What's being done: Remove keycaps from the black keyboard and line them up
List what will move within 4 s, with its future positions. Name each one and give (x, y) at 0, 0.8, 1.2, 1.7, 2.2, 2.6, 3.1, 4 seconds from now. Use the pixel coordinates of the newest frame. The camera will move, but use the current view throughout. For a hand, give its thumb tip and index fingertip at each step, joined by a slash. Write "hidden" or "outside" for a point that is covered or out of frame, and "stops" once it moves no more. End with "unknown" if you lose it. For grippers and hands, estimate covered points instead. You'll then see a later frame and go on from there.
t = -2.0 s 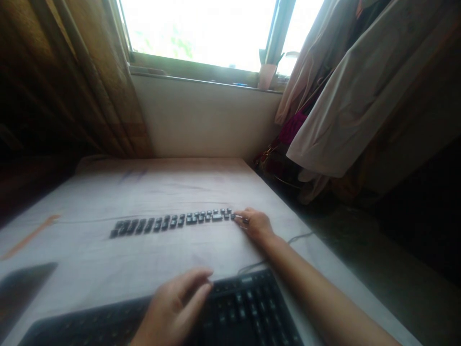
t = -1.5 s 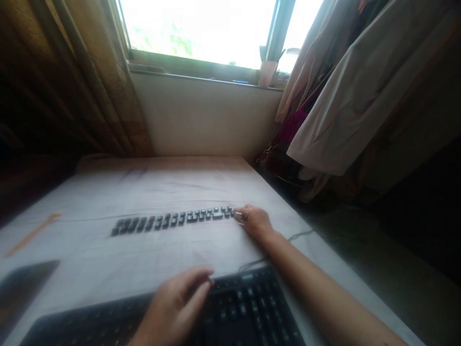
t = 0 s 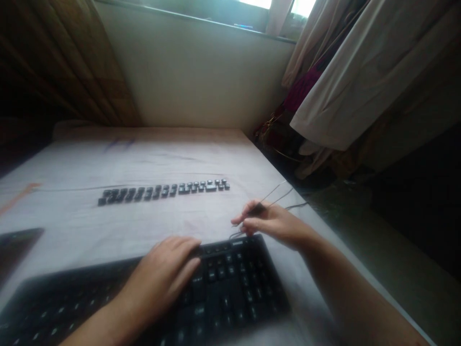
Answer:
wire keycap puller: (258, 209) (240, 221) (236, 243) (237, 247) (261, 224) (255, 233) (247, 282) (252, 287)
left hand: (196, 258)/(202, 245) (198, 259)/(202, 248) (198, 261)/(202, 249) (200, 264)/(201, 247) (209, 298)/(201, 246) (204, 287)/(200, 245) (204, 288)/(201, 246) (211, 267)/(210, 260)
right hand: (242, 223)/(244, 219) (230, 245)/(230, 245) (226, 253)/(226, 259) (228, 254)/(226, 259) (243, 236)/(242, 239) (247, 240)/(240, 245) (230, 261)/(225, 259) (221, 265)/(217, 260)

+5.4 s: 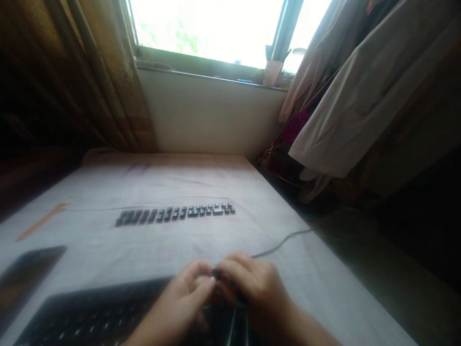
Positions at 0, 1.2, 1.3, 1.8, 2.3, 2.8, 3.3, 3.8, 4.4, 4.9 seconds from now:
wire keycap puller: (240, 308) (246, 209) (246, 209) (262, 208) (273, 203) (282, 250) (272, 252) (264, 263) (257, 270) (261, 282)
black keycap: (216, 274) (239, 209) stops
left hand: (219, 277)/(215, 278) (200, 276)/(207, 261) (199, 275)/(207, 261) (199, 276)/(206, 261) (200, 277)/(207, 263) (206, 284)/(210, 272) (194, 343)/(200, 275) (196, 342)/(203, 274) stops
right hand: (221, 278)/(217, 276) (240, 211)/(238, 209) (240, 211)/(237, 208) (259, 209)/(257, 212) (265, 202)/(263, 199) (277, 232)/(270, 254) (260, 267)/(258, 269) (253, 274)/(249, 274) (249, 278)/(247, 283) (251, 281)/(249, 286)

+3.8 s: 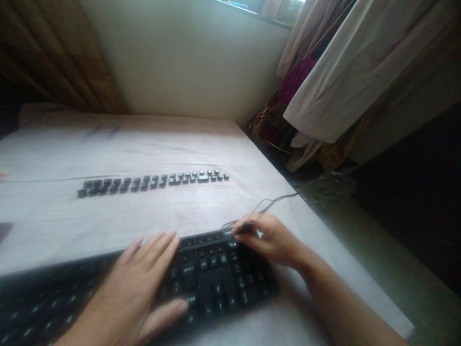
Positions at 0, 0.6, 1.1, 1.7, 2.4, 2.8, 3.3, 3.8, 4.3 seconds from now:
wire keycap puller: (249, 226) (241, 232) (244, 244) (246, 236) (248, 227) (244, 238) (245, 257) (234, 271) (245, 177)
black keycap: hidden hidden hidden hidden hidden (215, 253) (213, 244) (207, 244) (235, 174)
left hand: (179, 300)/(183, 241) (182, 298)/(184, 240) (182, 299)/(183, 241) (183, 298)/(182, 242) (198, 280)/(201, 241) (214, 259)/(215, 256) (208, 252)/(205, 246) (205, 250)/(210, 246) (194, 249)/(203, 229)
right hand: (237, 236)/(233, 237) (232, 241)/(230, 246) (234, 244)/(233, 248) (236, 243)/(232, 246) (233, 238)/(227, 240) (225, 246)/(220, 249) (227, 253)/(221, 253) (209, 251)/(204, 244) (237, 179)/(235, 174)

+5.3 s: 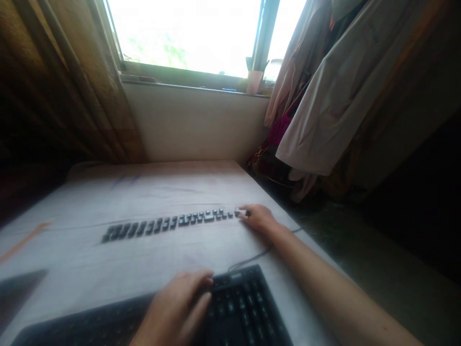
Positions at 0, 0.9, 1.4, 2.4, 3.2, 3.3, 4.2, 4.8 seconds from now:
black keyboard: (153, 321) (153, 321) (153, 321) outside (135, 345) outside stops
wire keycap puller: (247, 214) (245, 216) (262, 206) (259, 248) (247, 266) (241, 271) (253, 256) (246, 285)
left hand: (203, 295)/(213, 279) (202, 298)/(213, 280) (201, 294)/(211, 276) outside/(218, 286) outside/(204, 284) outside/(203, 286) outside/(202, 285) (215, 314)/(220, 299)
right hand: (239, 216)/(239, 210) (239, 215)/(235, 214) (249, 202)/(243, 202) (249, 265)/(248, 267) (236, 277)/(233, 280) (235, 278)/(233, 283) (242, 268)/(240, 274) (232, 294)/(221, 298)

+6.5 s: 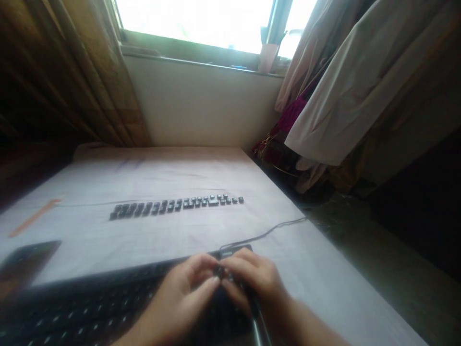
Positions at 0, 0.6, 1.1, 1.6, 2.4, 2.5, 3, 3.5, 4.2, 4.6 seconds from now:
wire keycap puller: (254, 306) (266, 213) (258, 200) (257, 200) (295, 200) (297, 209) (276, 223) (254, 232) (252, 245) (255, 249)
black keycap: (220, 272) (247, 204) (247, 199) stops
left hand: (222, 277)/(223, 276) (208, 272)/(212, 242) (207, 270)/(214, 247) (207, 270)/(213, 246) (202, 269)/(207, 254) (203, 279)/(208, 255) (201, 342)/(219, 261) outside/(218, 264) outside/(217, 265) outside/(217, 264)
right hand: (227, 277)/(220, 269) (250, 210)/(245, 206) (250, 201)/(248, 197) (250, 201)/(247, 197) (276, 189)/(259, 202) (280, 196)/(264, 215) (256, 234)/(256, 233) (244, 250)/(246, 250) (243, 257)/(242, 260) (243, 258)/(242, 261)

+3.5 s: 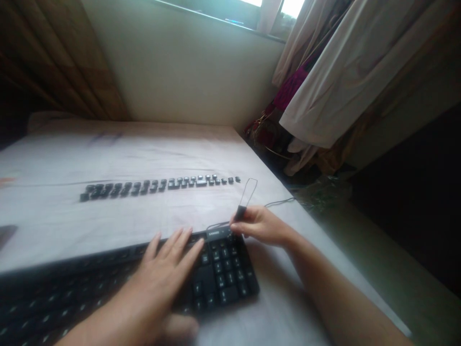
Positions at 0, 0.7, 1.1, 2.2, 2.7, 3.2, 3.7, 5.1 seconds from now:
wire keycap puller: (241, 211) (239, 224) (241, 228) (232, 240) (237, 252) (225, 272) (261, 182) (252, 179)
black keycap: hidden hidden hidden (207, 253) (207, 250) (201, 249) (248, 179) (244, 178)
left hand: (181, 321)/(203, 244) (185, 321)/(202, 244) (186, 322)/(202, 243) (201, 265)/(208, 256) (202, 258)/(208, 253) (202, 253)/(213, 245) (194, 246)/(201, 239) (194, 246)/(200, 244)
right hand: (230, 230)/(232, 229) (229, 236)/(228, 239) (229, 238)/(228, 240) (215, 246)/(208, 252) (222, 244)/(211, 249) (207, 255)/(198, 243) (249, 183)/(247, 180) (245, 181)/(243, 176)

